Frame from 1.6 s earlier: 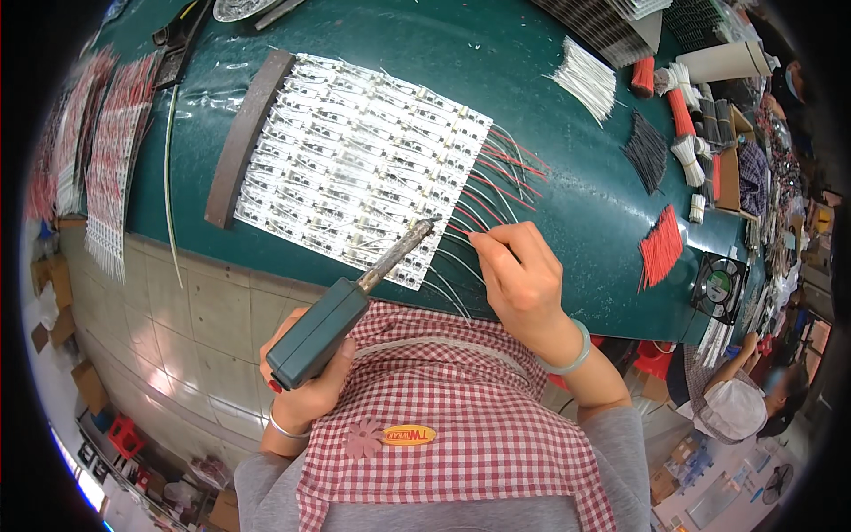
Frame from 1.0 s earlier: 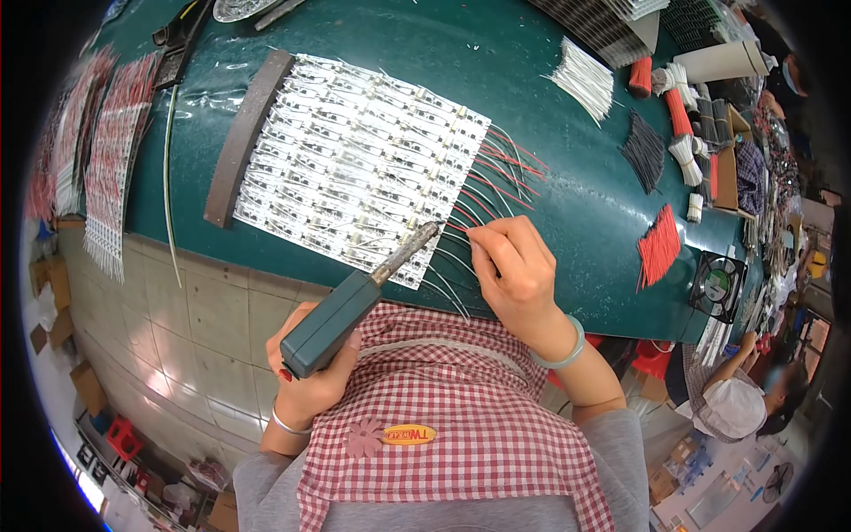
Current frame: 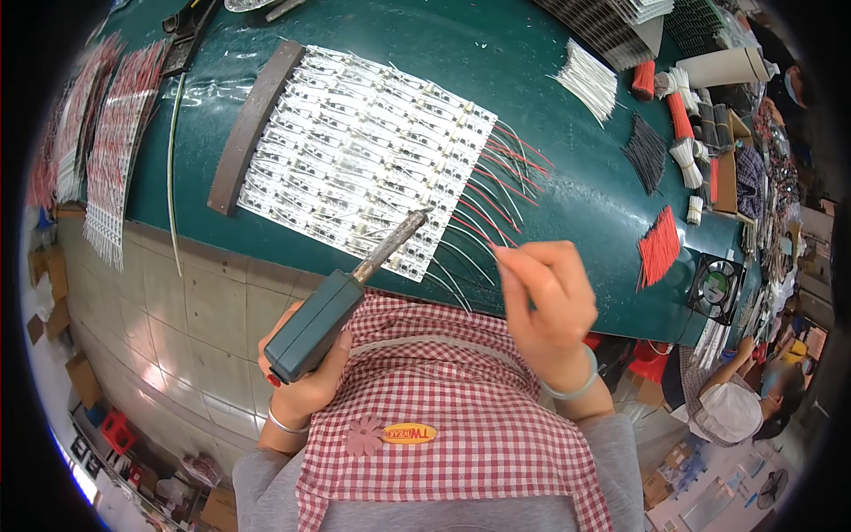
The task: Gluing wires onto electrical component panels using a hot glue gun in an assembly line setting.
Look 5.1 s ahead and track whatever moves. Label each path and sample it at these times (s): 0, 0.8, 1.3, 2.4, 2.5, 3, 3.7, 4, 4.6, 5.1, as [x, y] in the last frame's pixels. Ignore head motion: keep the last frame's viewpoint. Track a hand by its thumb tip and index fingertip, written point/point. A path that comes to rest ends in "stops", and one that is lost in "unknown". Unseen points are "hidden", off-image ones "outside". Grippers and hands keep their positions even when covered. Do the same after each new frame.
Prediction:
dark green soldering/glue gun: [334, 301] [348, 308] [341, 311] [330, 303] [324, 305] [332, 322] [344, 322] [328, 327] [302, 304] [300, 305]
short red wire: [495, 247] [449, 234] [451, 234] [477, 262] stops
short red wire: [520, 157] [520, 157] [520, 157] [516, 153] [539, 176] [447, 246] [444, 248] [442, 249] hidden hidden
left hand: [343, 338]/[334, 316] [351, 344]/[344, 326] [347, 345]/[339, 322] [341, 336]/[331, 315] [338, 341]/[327, 319] [339, 356]/[329, 332] [348, 352]/[340, 334] [340, 358]/[332, 339] [317, 337]/[303, 312] [320, 339]/[299, 310]
right hand: [502, 263]/[505, 250] [458, 245]/[459, 237] [460, 245]/[458, 238] [531, 165]/[532, 159] [550, 192]/[552, 184] [454, 258]/[459, 254] [454, 257]/[457, 254] [452, 256]/[456, 254] [637, 248]/[646, 245] [648, 248]/[652, 251]

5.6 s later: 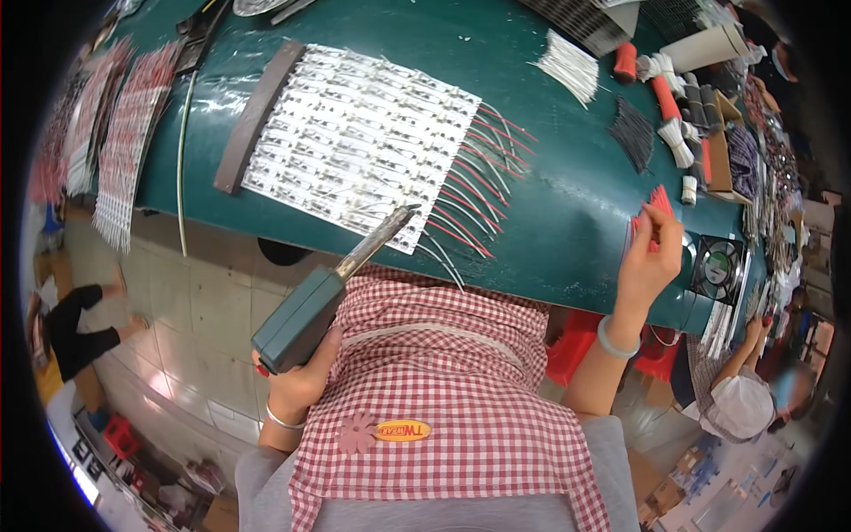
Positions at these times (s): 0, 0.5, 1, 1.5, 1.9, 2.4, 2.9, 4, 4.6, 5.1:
dark green soldering/glue gun: [318, 295] [324, 316] [336, 313] [326, 318] [322, 323] [329, 327] [321, 332] [197, 115] [199, 124] [201, 125]
small bunch of red wires: [648, 213] [427, 242] [425, 240] [425, 239] [425, 250] [421, 252] hidden [656, 205] [658, 201] [651, 209]
left hand: [334, 332]/[322, 313] [337, 348]/[328, 326] [342, 350]/[335, 331] [338, 351]/[330, 332] [334, 356]/[325, 335] [337, 360]/[328, 341] [334, 361]/[326, 343] [222, 117]/[229, 122] [225, 123]/[212, 150] [176, 169]/[166, 179]
right hand: [640, 218]/[641, 209] [442, 253]/[436, 241] [441, 251]/[435, 241] [440, 249]/[435, 239] [444, 261]/[438, 249] [439, 263]/[431, 252] unknown

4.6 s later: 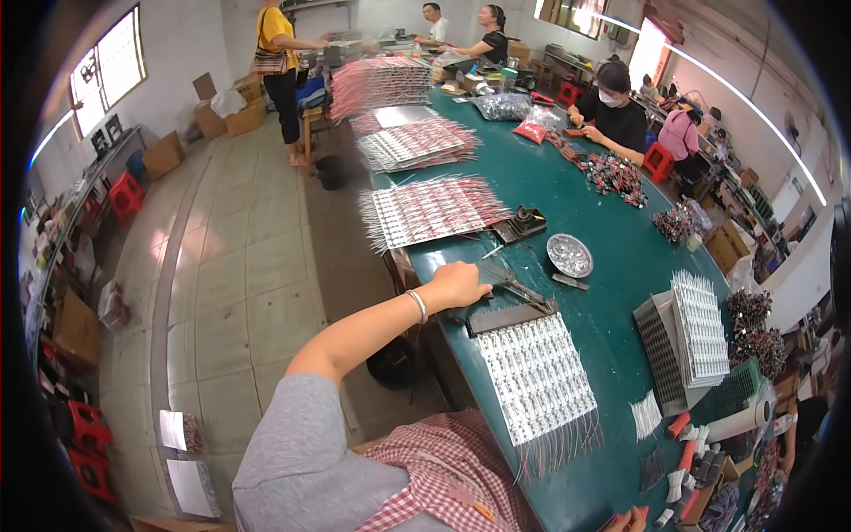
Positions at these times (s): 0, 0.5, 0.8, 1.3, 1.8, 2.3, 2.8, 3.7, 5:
long thin white rod: [487, 255] [487, 255] [436, 265] [464, 263] [477, 268] [488, 257] [486, 263] [446, 308] [494, 414]
small bunch of red wires: [638, 515] [631, 518] [625, 526] [624, 524] hidden hidden hidden hidden hidden
left hand: [490, 289]/[464, 286] [433, 260]/[421, 253] [435, 248]/[423, 244] [456, 271]/[444, 264] [470, 280]/[461, 270] [475, 273]/[472, 271] [466, 284]/[464, 274] [393, 350]/[398, 348] [417, 438]/[419, 433]
right hand: [626, 515]/[633, 511] [632, 524]/[634, 522] [624, 525]/[628, 523] [621, 521]/[636, 514] [632, 513]/[642, 509] [632, 512]/[650, 501] [640, 508]/[659, 502] [605, 460]/[630, 441] [520, 433]/[557, 401]

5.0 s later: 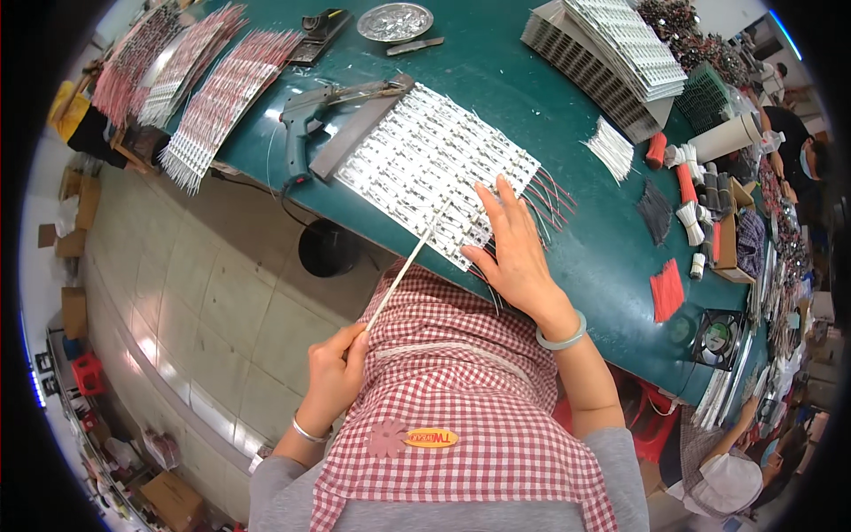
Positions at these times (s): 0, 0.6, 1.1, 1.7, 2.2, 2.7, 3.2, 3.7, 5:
long thin white rod: [414, 255] [430, 236] [460, 196] [462, 190] [463, 193] [460, 193] [466, 196] [472, 207] [484, 212]
left hand: [364, 336]/[365, 327] [397, 294]/[400, 274] [423, 252]/[425, 238] [426, 248]/[428, 234] [425, 256]/[426, 236] [427, 258]/[429, 234] [422, 257]/[426, 238] [428, 265]/[443, 231] [433, 283]/[457, 238]
right hand: [468, 249]/[482, 189] [468, 251]/[484, 188] [468, 255]/[483, 189] [517, 143]/[505, 124] [514, 142]/[505, 122] [499, 134]/[498, 130] [513, 127]/[506, 129] [504, 138]/[510, 151] [496, 179]/[508, 163]

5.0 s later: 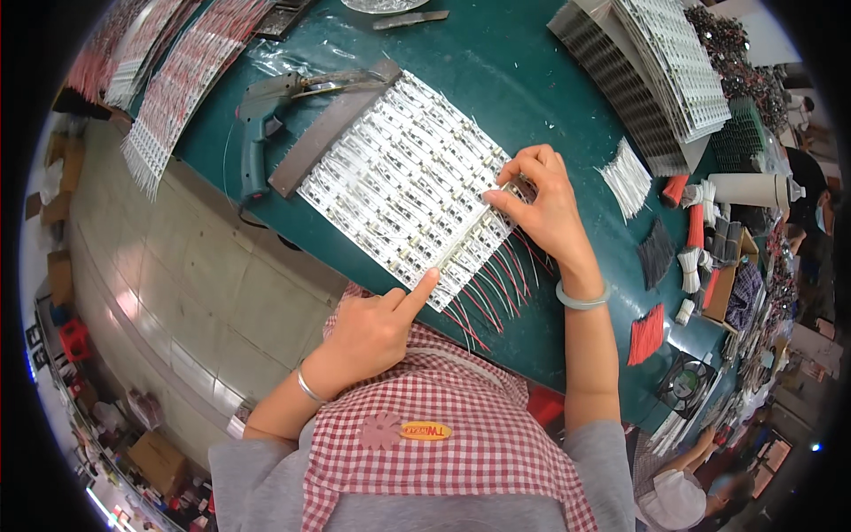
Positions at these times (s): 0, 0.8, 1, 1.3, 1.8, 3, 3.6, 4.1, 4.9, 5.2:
dark green soldering/glue gun: [269, 96] [269, 96] [269, 96] [269, 96] [269, 96] [257, 111] [189, 168] [224, 164] [328, 158] [300, 169]
long thin white rod: [469, 229] [475, 252] [500, 310] [394, 371] [383, 133] [395, 130] stops
small bunch of white wires: hidden hidden hidden hidden hidden hidden [623, 182] [622, 174] [578, 161] [583, 163]
left hand: [404, 311]/[433, 271] [409, 331]/[443, 287] [429, 357]/[467, 338] [322, 391]/[366, 385] [316, 215]/[364, 186] [259, 151]/[240, 130] [211, 208]/[207, 172] unknown
right hand: [488, 202]/[505, 183] [505, 195]/[519, 175] [436, 291]/[418, 251] [471, 333]/[464, 301] [426, 279]/[424, 271] [618, 248]/[628, 243] [611, 196]/[612, 190] [612, 191]/[612, 185] [583, 190]/[583, 189] [577, 193]/[574, 188]

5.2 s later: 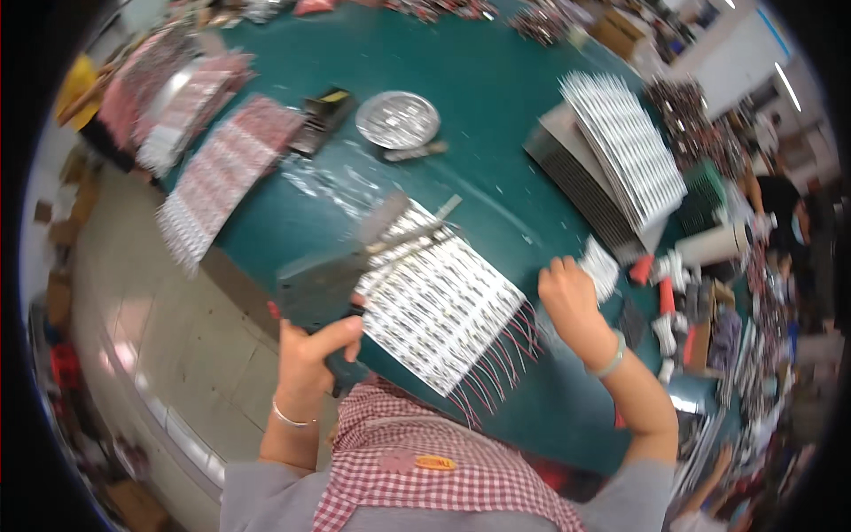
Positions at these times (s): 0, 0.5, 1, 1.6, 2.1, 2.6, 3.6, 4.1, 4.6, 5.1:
dark green soldering/glue gun: [339, 279] [411, 298] [434, 306] [441, 307] [442, 309] [439, 308] [428, 317] [429, 321] stops
small bunch of white wires: [557, 263] [501, 279] [499, 286] [500, 287] [501, 286] [500, 285] [494, 296] stops
left hand: [357, 325]/[351, 290] [413, 344]/[408, 313] [430, 347]/[423, 326] [433, 346]/[429, 329] [432, 348]/[426, 338] [431, 347]/[428, 332] [419, 358]/[419, 336] [420, 360]/[417, 343] stops
right hand: [554, 289]/[551, 285] [513, 294]/[510, 282] [520, 302]/[510, 284] [519, 305]/[510, 284] [517, 305]/[510, 283] [516, 306]/[511, 282] [511, 314]/[504, 293] stops

